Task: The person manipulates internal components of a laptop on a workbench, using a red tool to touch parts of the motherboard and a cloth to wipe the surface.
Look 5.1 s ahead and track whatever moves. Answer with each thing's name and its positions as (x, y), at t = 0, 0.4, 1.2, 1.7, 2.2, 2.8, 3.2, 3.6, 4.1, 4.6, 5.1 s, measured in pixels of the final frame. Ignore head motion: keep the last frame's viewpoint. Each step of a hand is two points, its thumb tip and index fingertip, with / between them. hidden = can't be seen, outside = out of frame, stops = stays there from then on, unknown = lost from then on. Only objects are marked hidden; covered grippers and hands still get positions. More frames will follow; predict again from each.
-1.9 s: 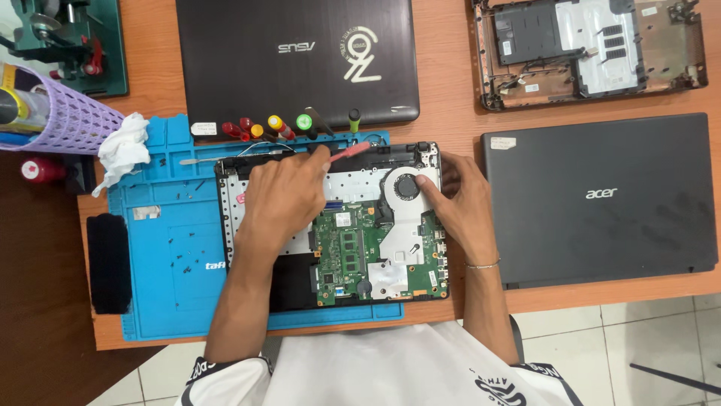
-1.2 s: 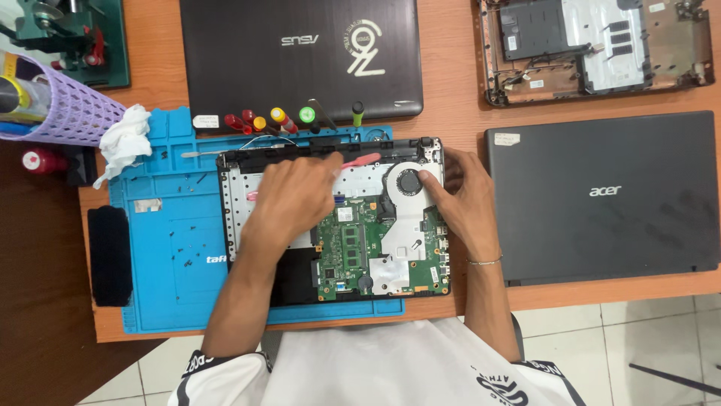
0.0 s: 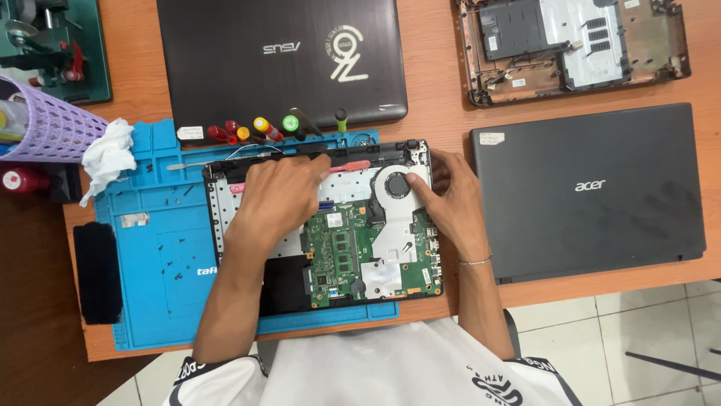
pink toothbrush: (315, 174) (334, 174) (355, 169) (314, 177) (317, 173) (318, 188) (319, 188) (320, 196) (322, 190) (318, 189) (301, 188)
left hand: (313, 176)/(317, 176) (328, 174)/(334, 173) (349, 176)/(358, 166) (313, 176)/(317, 176) (314, 170)/(317, 168) (312, 197)/(317, 182) (317, 200)/(319, 185) (321, 203)/(321, 194) (323, 199)/(325, 191) (321, 192)/(319, 188) (295, 194)/(300, 186)
right hand: (408, 178)/(427, 149) (407, 178)/(428, 149) (407, 180)/(426, 153) (409, 179)/(428, 151) (409, 179)/(428, 153) (407, 181)/(432, 136) (380, 166)/(385, 143) stops

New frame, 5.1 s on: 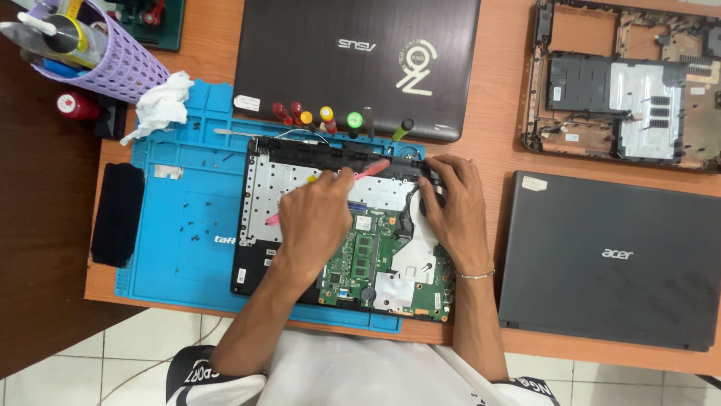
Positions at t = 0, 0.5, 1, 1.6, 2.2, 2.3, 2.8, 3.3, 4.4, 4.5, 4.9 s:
pink toothbrush: (340, 185) (342, 176) (325, 171) (310, 173) (313, 168) (312, 165) (296, 167) (264, 167) (294, 165) (281, 163) (286, 165)
left hand: (333, 189)/(340, 183) (348, 174)/(347, 172) (332, 169)/(331, 168) (317, 174)/(312, 180) (319, 166)/(316, 166) (318, 166)/(317, 165) (307, 164)/(305, 161) (274, 162)/(271, 168) (293, 167)/(300, 158) (285, 162)/(287, 159) (289, 161)/(292, 162)

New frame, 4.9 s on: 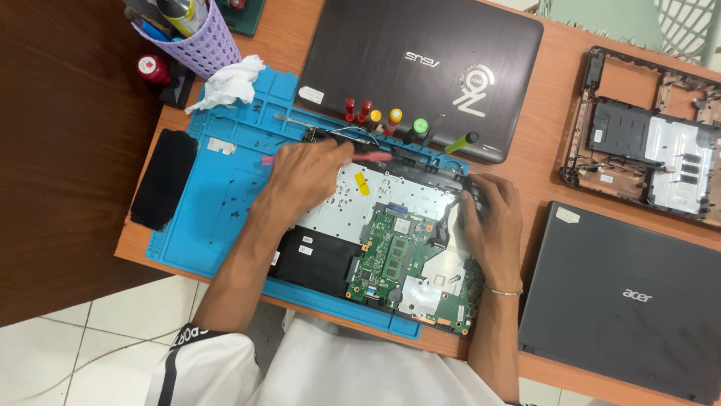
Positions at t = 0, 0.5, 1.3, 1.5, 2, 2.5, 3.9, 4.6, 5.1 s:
pink toothbrush: (338, 158) (323, 148) (316, 152) (306, 156) (308, 155) (297, 157) (279, 177) (276, 204) (282, 180)
left hand: (342, 155)/(343, 156) (327, 147)/(329, 142) (314, 152)/(319, 153) (310, 153)/(310, 156) (311, 154)/(308, 157) (292, 165)/(301, 147) (284, 176)/(280, 183) (277, 207)/(274, 213) (286, 182)/(283, 187)

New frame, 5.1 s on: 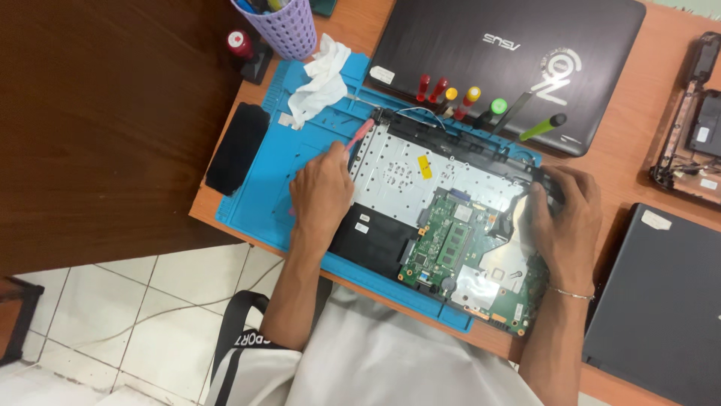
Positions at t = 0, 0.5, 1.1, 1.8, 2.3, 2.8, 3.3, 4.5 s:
pink toothbrush: (340, 156) (309, 229) (307, 244) (307, 269) (300, 271) (303, 287) (309, 286) (315, 260)
left hand: (344, 157)/(339, 163) (311, 228)/(310, 234) (313, 245)/(310, 249) (308, 275)/(309, 264) (303, 275)/(303, 269) (304, 288)/(304, 291) (310, 293)/(310, 295) (313, 261)/(313, 261)
right hand: (536, 187)/(544, 170) (536, 187)/(544, 173) (469, 227)/(491, 184) (466, 231)/(485, 192) (467, 230)/(488, 191) (470, 233)/(489, 191) (464, 230)/(487, 191) (464, 233)/(484, 190)

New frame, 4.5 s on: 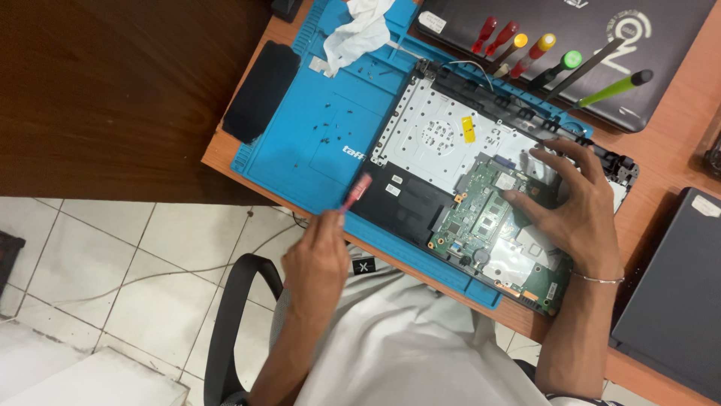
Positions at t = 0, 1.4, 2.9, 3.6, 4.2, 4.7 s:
pink toothbrush: (338, 218) (361, 190) (373, 214) (359, 233) (355, 246) (367, 248)
left hand: (337, 218)/(336, 219) (360, 191)/(361, 189) (383, 217)/(374, 217) (366, 230)/(357, 236) (357, 243)/(352, 250) (359, 248)/(356, 254)

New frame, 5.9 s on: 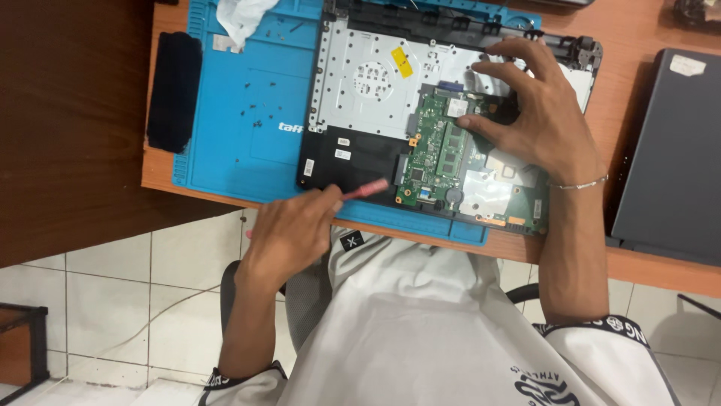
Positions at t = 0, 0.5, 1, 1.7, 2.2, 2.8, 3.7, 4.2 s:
pink toothbrush: (330, 203) (331, 209) (318, 218) (313, 215) (330, 207) (322, 197) (336, 174) (285, 178)
left hand: (331, 205)/(330, 212) (334, 213)/(329, 212) (321, 221)/(320, 211) (319, 215)/(317, 209) (329, 209)/(330, 212) (319, 195)/(321, 199) (338, 175)/(335, 191) (289, 175)/(291, 188)
right hand: (461, 127)/(475, 70) (459, 124)/(470, 76) (455, 125)/(467, 76) (456, 125)/(464, 76) (457, 126)/(463, 78) (458, 126)/(463, 84) stops

